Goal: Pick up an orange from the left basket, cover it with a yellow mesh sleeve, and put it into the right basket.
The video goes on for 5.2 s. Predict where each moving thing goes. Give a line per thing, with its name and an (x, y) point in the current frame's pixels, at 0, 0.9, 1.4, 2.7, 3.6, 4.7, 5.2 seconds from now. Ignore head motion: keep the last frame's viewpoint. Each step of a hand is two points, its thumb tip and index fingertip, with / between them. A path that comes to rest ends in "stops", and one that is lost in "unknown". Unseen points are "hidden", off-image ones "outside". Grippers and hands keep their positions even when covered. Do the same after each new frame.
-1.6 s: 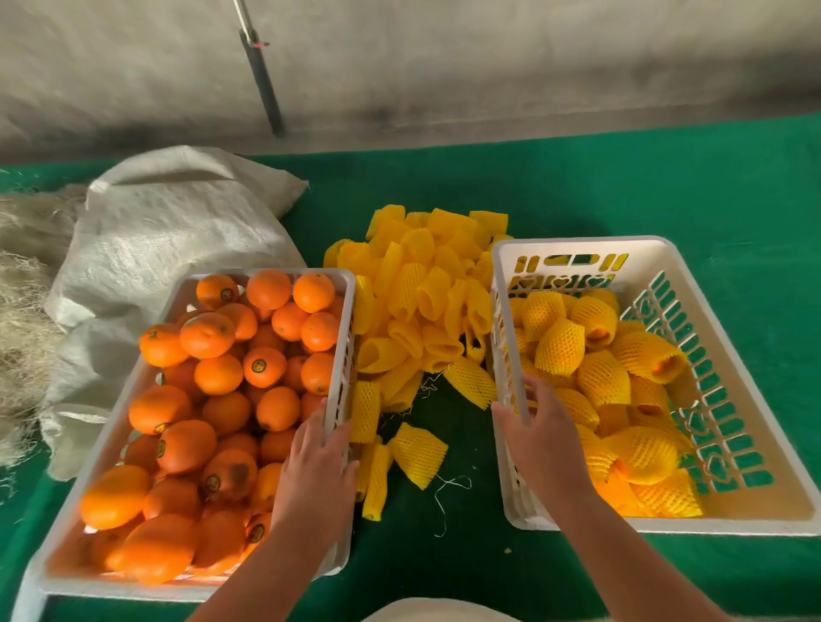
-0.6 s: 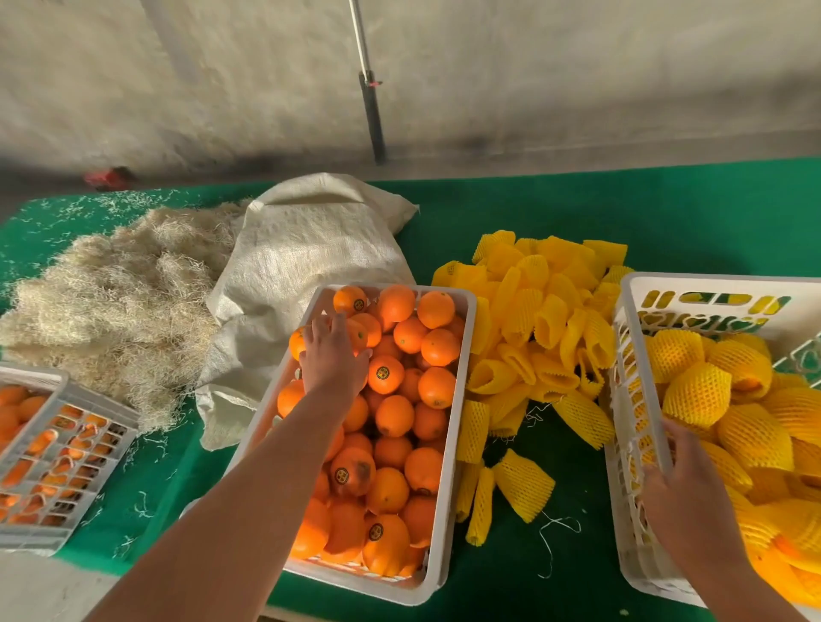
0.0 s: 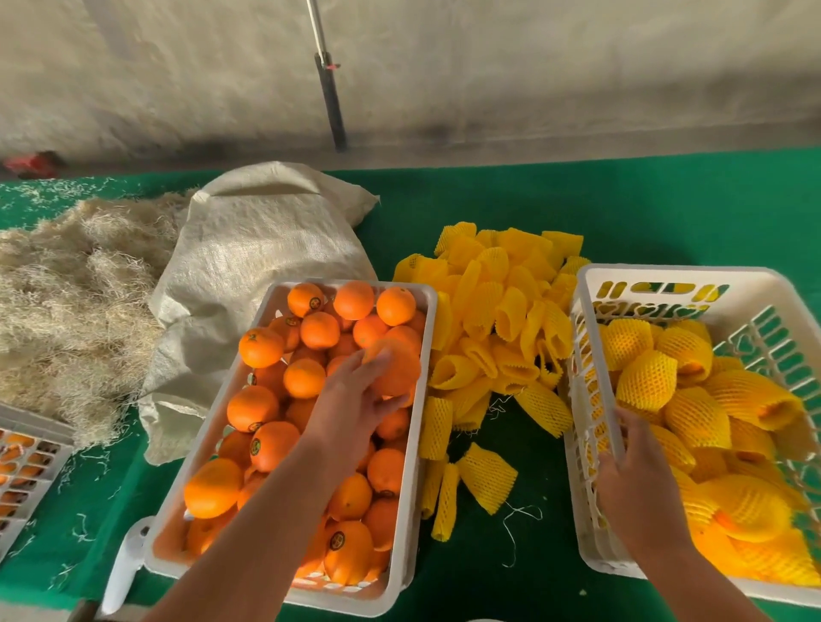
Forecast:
orange with sticker: (393, 367) (473, 447) (473, 448) (473, 451) (510, 501) (484, 519) (475, 496)
yellow mesh sleeve: (478, 355) (478, 355) (479, 352) (493, 417) (516, 438) (524, 452) (510, 450)
left hand: (393, 354)/(383, 344) (501, 474)/(479, 409) (500, 471)/(477, 406) (499, 477)/(481, 414) (531, 518)/(533, 453) (486, 558)/(508, 503) (492, 535)/(513, 462)
right hand: (603, 458)/(614, 413) (584, 455)/(608, 412) (487, 384)/(482, 352) (530, 431)/(517, 416) (545, 460)/(540, 459) (552, 472)/(533, 431) (551, 472)/(530, 428)

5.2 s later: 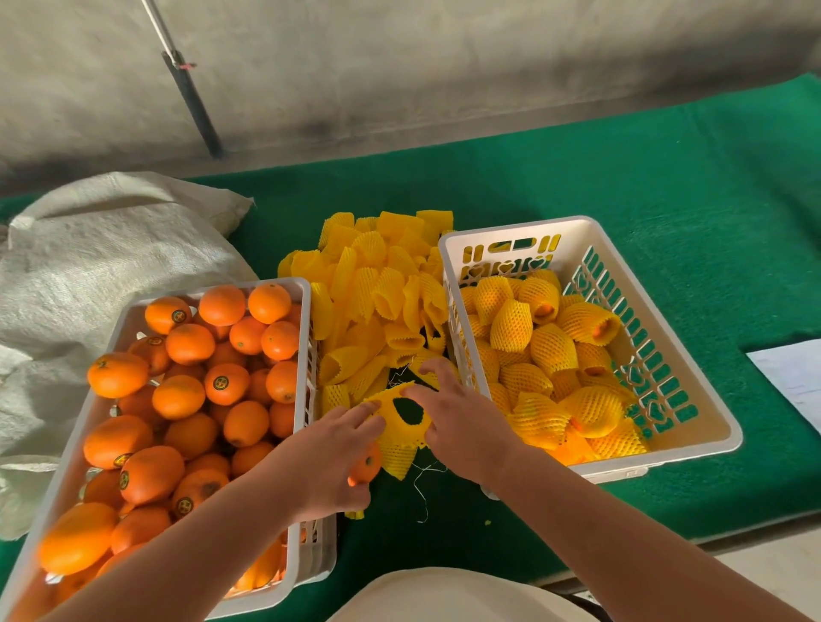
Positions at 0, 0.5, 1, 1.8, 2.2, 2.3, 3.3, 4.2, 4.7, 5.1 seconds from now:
orange with sticker: (361, 463) (380, 442) (385, 428) (380, 426) (364, 426) (361, 424) (364, 404) (391, 393) stops
yellow mesh sleeve: (399, 414) (397, 409) (400, 405) (391, 405) (385, 399) (383, 396) (376, 394) (394, 384) stops
left hand: (378, 492)/(391, 422) (390, 429)/(384, 397) (391, 412)/(382, 408) (398, 429)/(371, 403) (386, 423)/(353, 398) (382, 420)/(347, 399) (384, 435)/(336, 385) (379, 430)/(358, 392) (366, 410)/(368, 391) (370, 421)/(366, 396)
right hand: (428, 423)/(404, 389) (404, 448)/(395, 393) (397, 439)/(398, 390) (382, 458)/(388, 399) (378, 455)/(372, 405) (375, 451)/(366, 404) (332, 440)/(401, 331) (366, 401)/(427, 337) (355, 425)/(410, 328) (370, 418)/(425, 331)

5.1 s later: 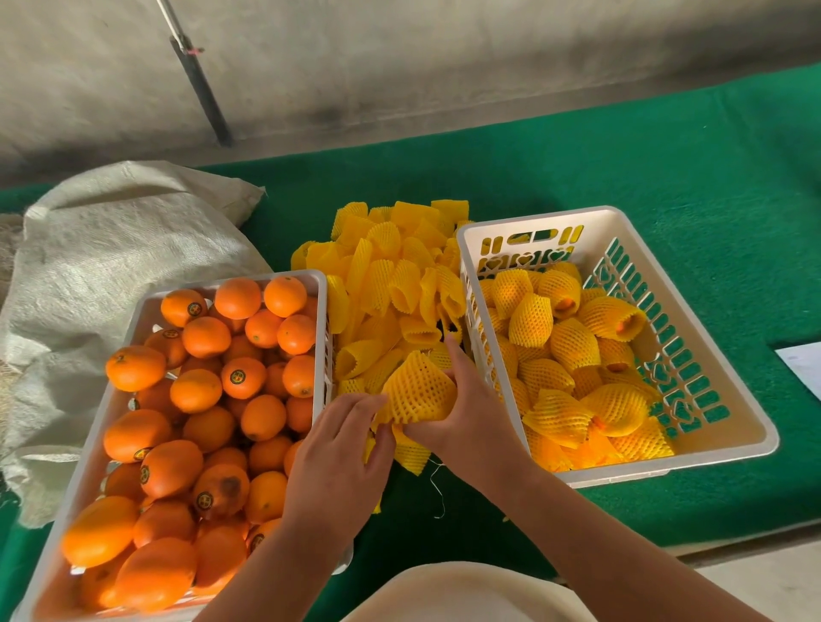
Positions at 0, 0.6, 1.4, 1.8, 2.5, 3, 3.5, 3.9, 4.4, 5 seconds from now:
orange with sticker: (418, 391) (417, 395) (416, 413) (514, 353) (633, 363) (627, 360) stops
yellow mesh sleeve: (418, 389) (417, 390) (416, 413) (514, 353) (633, 363) (627, 360) stops
left hand: (393, 421)/(388, 395) (381, 424)/(381, 398) (414, 420)/(390, 377) (365, 440)/(362, 421) (374, 468)/(385, 439) (375, 472)/(382, 440) (373, 460)/(375, 442) (373, 451)/(372, 435) (260, 383)/(246, 367) (212, 409)/(184, 372)
right hand: (393, 418)/(448, 328) (404, 404)/(443, 338) (415, 394)/(419, 377) (519, 333)/(528, 328) (616, 348)/(656, 341) (622, 352)/(659, 346) (521, 352)/(548, 325) (486, 390)/(498, 348) stops

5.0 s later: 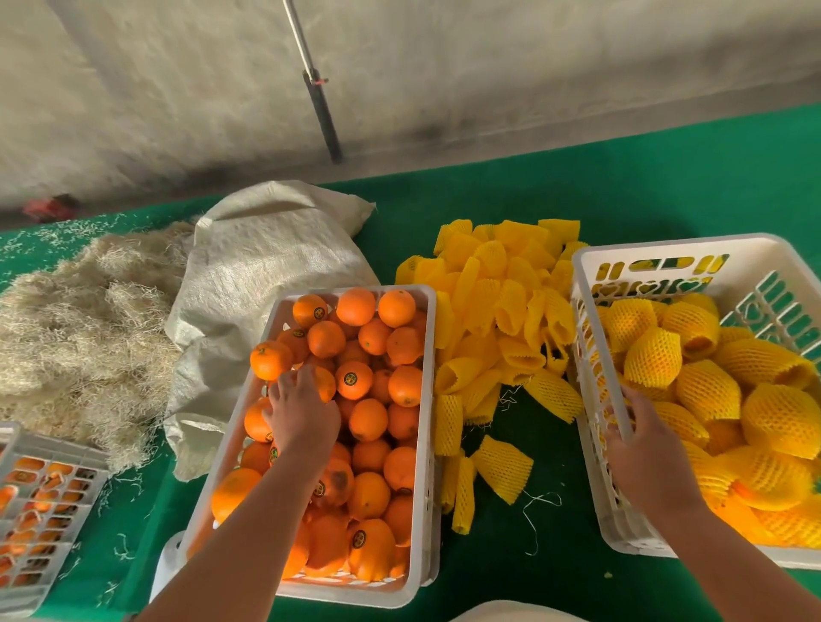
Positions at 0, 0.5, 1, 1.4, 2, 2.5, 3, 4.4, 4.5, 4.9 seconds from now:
orange with sticker: (317, 383) (318, 385) (410, 373) (466, 417) (469, 419) (472, 419) (470, 419) (511, 463) (513, 471) (526, 484)
yellow mesh sleeve: (521, 355) (521, 355) (521, 355) (521, 355) (521, 355) (514, 351) (515, 365) (529, 402) (529, 404) (520, 403)
left hand: (328, 406)/(309, 369) (332, 399)/(309, 372) (433, 390)/(400, 350) (490, 443)/(466, 393) (491, 442)/(467, 392) (490, 438)/(470, 391) (490, 436)/(470, 391) (541, 494)/(526, 415) (547, 504)/(524, 412) (561, 518)/(540, 427)
right hand: (602, 432)/(618, 389) (602, 431)/(616, 390) (602, 429)/(617, 390) (601, 425)/(616, 388) (514, 388)/(529, 355) (497, 377)/(515, 355) (510, 384)/(523, 363) (564, 400)/(586, 372) (543, 406)/(567, 370) (514, 420)/(523, 385)

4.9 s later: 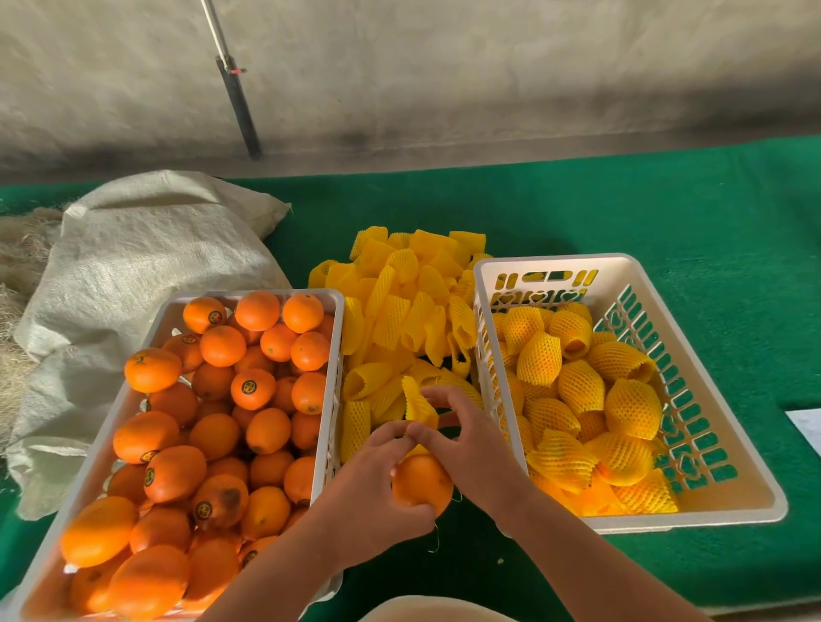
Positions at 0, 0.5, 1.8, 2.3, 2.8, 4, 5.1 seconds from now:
orange with sticker: (422, 483) (381, 457) (368, 400) (370, 396) (382, 409) (382, 421) (412, 407)
yellow mesh sleeve: (419, 405) (421, 414) (414, 429) (412, 427) (417, 425) (394, 405) (413, 404)
left hand: (446, 512)/(434, 427) (400, 476)/(390, 411) (358, 393)/(361, 392) (362, 390)/(364, 389) (388, 404)/(367, 393) (403, 425)/(367, 394) (424, 445)/(381, 383)
right hand: (409, 422)/(420, 387) (462, 420)/(459, 389) (435, 457)/(419, 403) (424, 464)/(417, 399) (419, 457)/(418, 391) (385, 462)/(382, 403) (374, 426)/(447, 349)

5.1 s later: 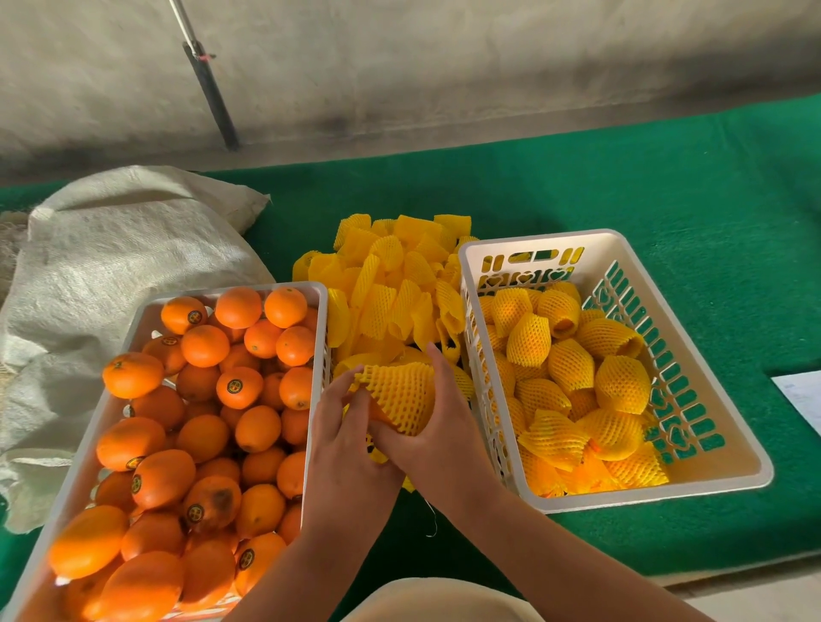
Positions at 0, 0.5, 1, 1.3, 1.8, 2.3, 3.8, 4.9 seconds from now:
orange with sticker: (398, 399) (418, 388) (401, 412) (400, 421) (399, 440) (400, 449) (444, 424) (578, 309)
yellow mesh sleeve: (399, 395) (414, 388) (399, 412) (400, 421) (399, 442) (400, 453) (444, 424) (579, 305)
left hand: (412, 436)/(366, 376) (381, 436)/(386, 398) (348, 371)/(381, 383) (395, 399)/(399, 389) (408, 463)/(417, 381) (397, 488)/(427, 379) (469, 444)/(433, 371) (352, 492)/(329, 442)
right hand: (359, 421)/(430, 338) (385, 406)/(453, 329) (371, 458)/(428, 342) (368, 467)/(426, 351) (374, 483)/(418, 396) (373, 500)/(418, 417) (437, 413)/(437, 399) (570, 278)/(587, 293)

